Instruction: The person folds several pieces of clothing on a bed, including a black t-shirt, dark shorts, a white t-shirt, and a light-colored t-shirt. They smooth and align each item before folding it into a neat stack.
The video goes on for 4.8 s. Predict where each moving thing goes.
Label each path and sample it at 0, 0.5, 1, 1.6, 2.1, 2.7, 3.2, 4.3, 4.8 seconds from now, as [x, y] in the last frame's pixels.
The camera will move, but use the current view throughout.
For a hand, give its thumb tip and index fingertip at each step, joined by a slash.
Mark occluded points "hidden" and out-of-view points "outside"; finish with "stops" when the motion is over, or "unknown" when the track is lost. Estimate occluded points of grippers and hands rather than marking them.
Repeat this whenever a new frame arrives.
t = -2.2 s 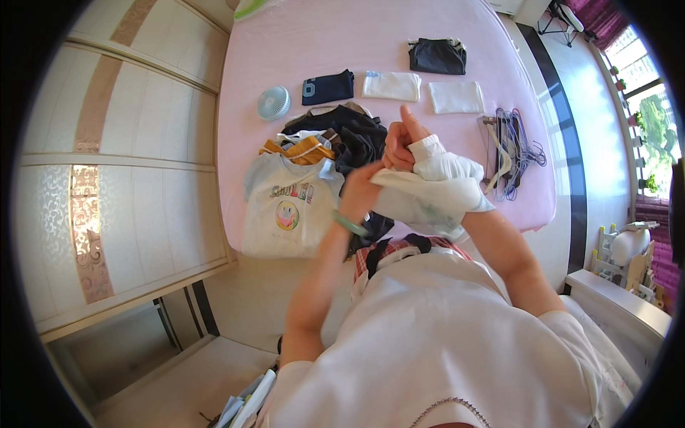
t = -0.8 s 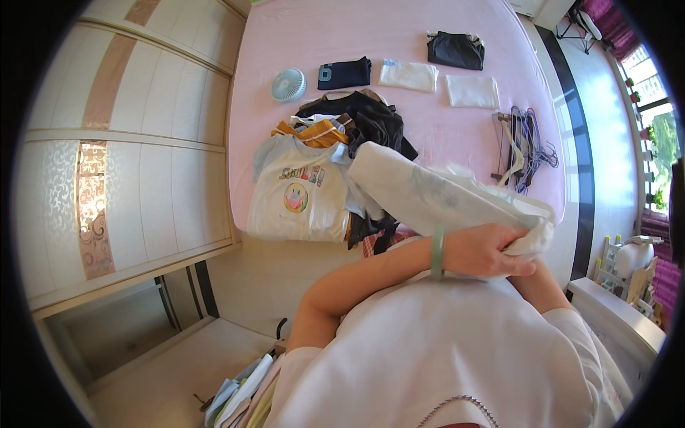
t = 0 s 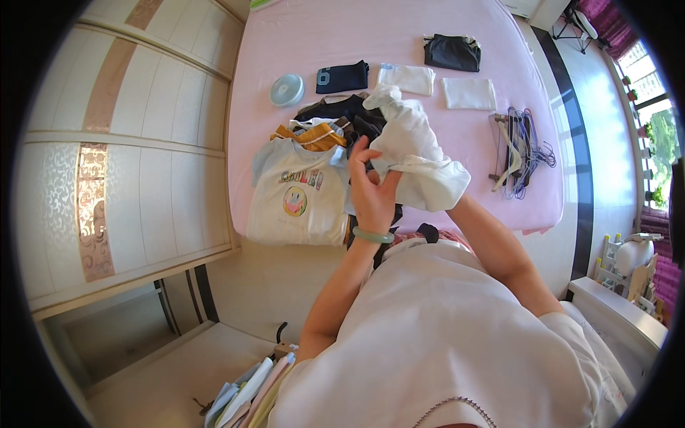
white top with blue floral print: [415, 153] [439, 180] [377, 185] [378, 184] [355, 162] [383, 154] [429, 170] [367, 202] [385, 148]
left hand: [398, 165]/[387, 154] [459, 222]/[459, 218] [272, 188]/[286, 183] [348, 135]/[372, 132] [327, 117]/[352, 126] [340, 131]/[328, 116] [383, 134]/[383, 128] [327, 172]/[309, 178] [326, 123]/[327, 113]
right hand: [387, 140]/[381, 133] [400, 126]/[390, 125] [441, 172]/[436, 156] [399, 258]/[370, 251] [397, 170]/[390, 132] [405, 105]/[397, 130] [426, 119]/[420, 142] [441, 201]/[453, 187] [441, 115]/[452, 110]

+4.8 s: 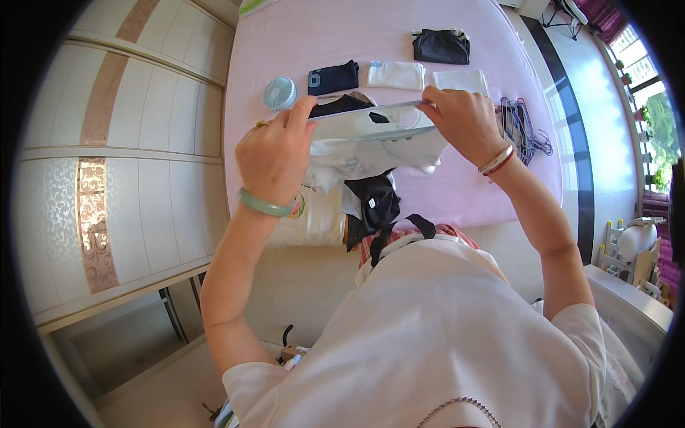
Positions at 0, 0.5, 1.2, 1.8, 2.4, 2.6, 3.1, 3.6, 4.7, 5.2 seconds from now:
white top with blue floral print: [369, 144] [371, 119] [369, 133] [358, 142] [365, 124] [376, 121] [386, 127] [382, 125] [314, 243] [374, 206]
left hand: [309, 123]/[308, 113] [268, 111]/[275, 102] [242, 99]/[259, 89] [230, 102]/[242, 105] [210, 85]/[226, 79] [241, 87]/[249, 100] [260, 129]/[265, 114] [257, 103]/[257, 96] [254, 117]/[259, 74] [382, 111]/[372, 56]
right hand: [424, 107]/[436, 101] [461, 62]/[469, 74] [465, 88]/[459, 76] [504, 121]/[490, 111] [496, 44]/[486, 45] [509, 30]/[499, 30] [519, 37]/[499, 27] [507, 41]/[494, 37] [401, 235]/[421, 219] [380, 143]/[403, 122]

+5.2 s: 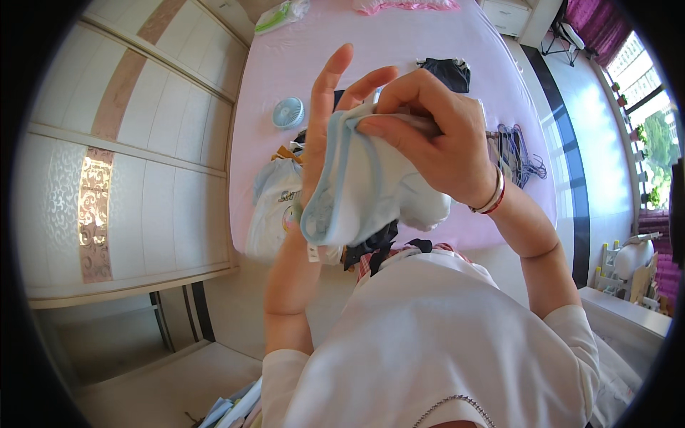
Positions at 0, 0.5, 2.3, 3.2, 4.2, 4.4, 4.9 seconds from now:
white top with blue floral print: [364, 182] [410, 164] [350, 172] [329, 197] [348, 176] [360, 155] [400, 197]
left hand: [372, 103]/[367, 66] [409, 134]/[403, 122] [274, 134]/[259, 130] [262, 183]/[258, 168] [250, 201]/[264, 187] [351, 202]/[345, 188] [397, 219]/[388, 196]
right hand: [370, 129]/[388, 112] [391, 110]/[398, 107] [429, 182]/[434, 148] [388, 210]/[382, 210] [472, 125]/[466, 114] [458, 101]/[452, 96] [455, 123]/[460, 116]

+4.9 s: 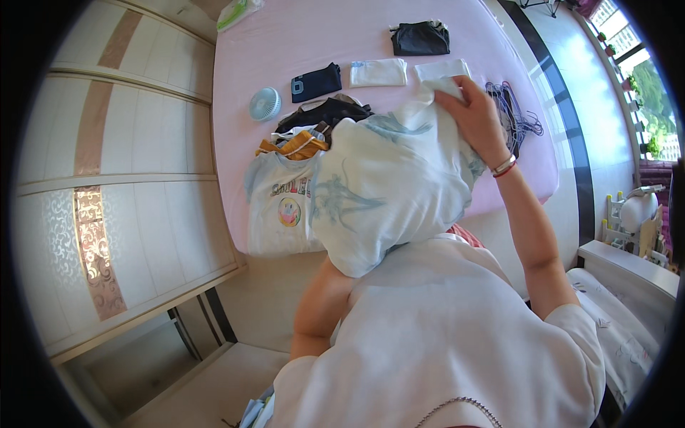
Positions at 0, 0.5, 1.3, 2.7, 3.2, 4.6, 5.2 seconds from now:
white top with blue floral print: [391, 187] [380, 187] [411, 126] [426, 138] [426, 141] [238, 149] [238, 150]
left hand: [391, 212]/[377, 189] [384, 208]/[376, 183] [360, 109]/[365, 116] [394, 123]/[390, 126] [411, 144]/[405, 155] [219, 157]/[220, 157] [248, 158]/[239, 149]
right hand: [441, 95]/[445, 86] [425, 211]/[409, 172] [452, 101]/[454, 84] [453, 123]/[459, 123] [448, 144]/[455, 150] [250, 136]/[254, 134] [255, 158]/[246, 148]

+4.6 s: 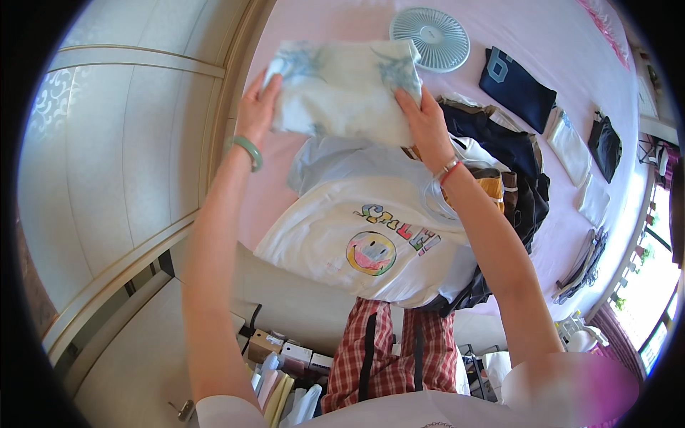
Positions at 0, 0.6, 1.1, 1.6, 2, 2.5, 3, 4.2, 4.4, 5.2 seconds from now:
white top with blue floral print: [342, 91] [317, 74] [330, 84] stops
SMILE t-shirt with light blue sleeves: [369, 230] [369, 230] [369, 230] [379, 228] [380, 235] [398, 277] [399, 318] hidden hidden hidden
left hand: [280, 76]/[274, 72] [327, 98]/[319, 73] [274, 181]/[258, 162] [370, 172]/[367, 147] [398, 185]/[399, 176] [398, 294]/[424, 304] [316, 349]/[314, 348] unknown
right hand: [397, 93]/[395, 85] [343, 110]/[337, 82] [392, 137]/[389, 119] [461, 224]/[466, 208] [478, 247]/[483, 237] [469, 255]/[474, 240] [508, 340]/[509, 337] unknown

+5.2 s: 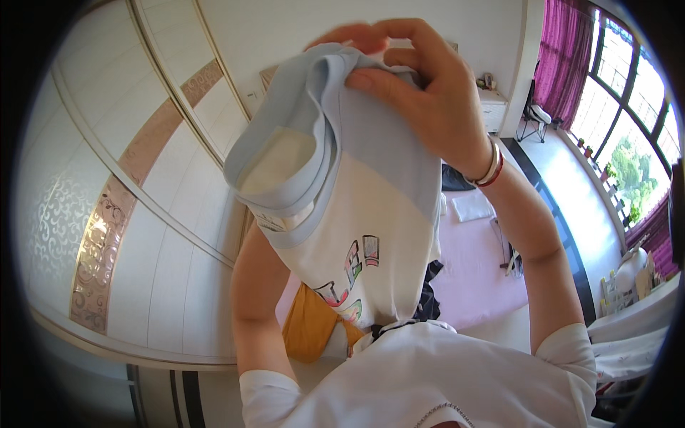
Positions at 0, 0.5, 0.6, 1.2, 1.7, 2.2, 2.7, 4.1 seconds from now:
SMILE t-shirt with light blue sleeves: [359, 214] [392, 201] [394, 199] [365, 173] [346, 184] [344, 199] [365, 198] [328, 225]
left hand: [294, 70]/[331, 49] [382, 92]/[364, 87] [377, 89]/[367, 85] [277, 27]/[274, 36] [250, 42]/[253, 70] [257, 37]/[257, 74] [245, 126]/[251, 122] [249, 98]/[289, 123]
right hand: [356, 77]/[361, 48] [366, 66]/[377, 71] [369, 62]/[374, 70] [411, 286]/[412, 256] [412, 255]/[417, 240] [398, 245]/[399, 234] [463, 172]/[464, 171] [389, 278]/[389, 269]

